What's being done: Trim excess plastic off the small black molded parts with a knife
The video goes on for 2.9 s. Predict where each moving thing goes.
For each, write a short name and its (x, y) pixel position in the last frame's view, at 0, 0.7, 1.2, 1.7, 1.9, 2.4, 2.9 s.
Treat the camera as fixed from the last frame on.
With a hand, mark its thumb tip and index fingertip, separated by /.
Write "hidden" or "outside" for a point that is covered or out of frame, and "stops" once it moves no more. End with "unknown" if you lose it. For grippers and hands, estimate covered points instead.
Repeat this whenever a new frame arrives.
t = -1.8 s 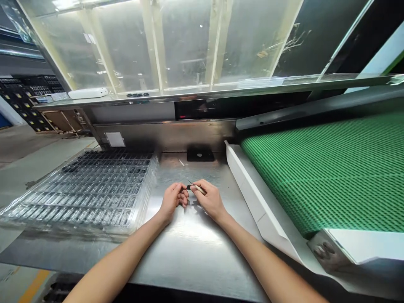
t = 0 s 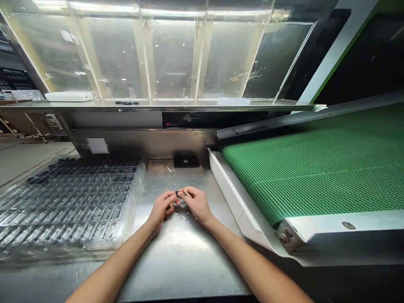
left hand: (178, 193)/(179, 195) (176, 194)/(175, 188) (176, 194)/(178, 191) stops

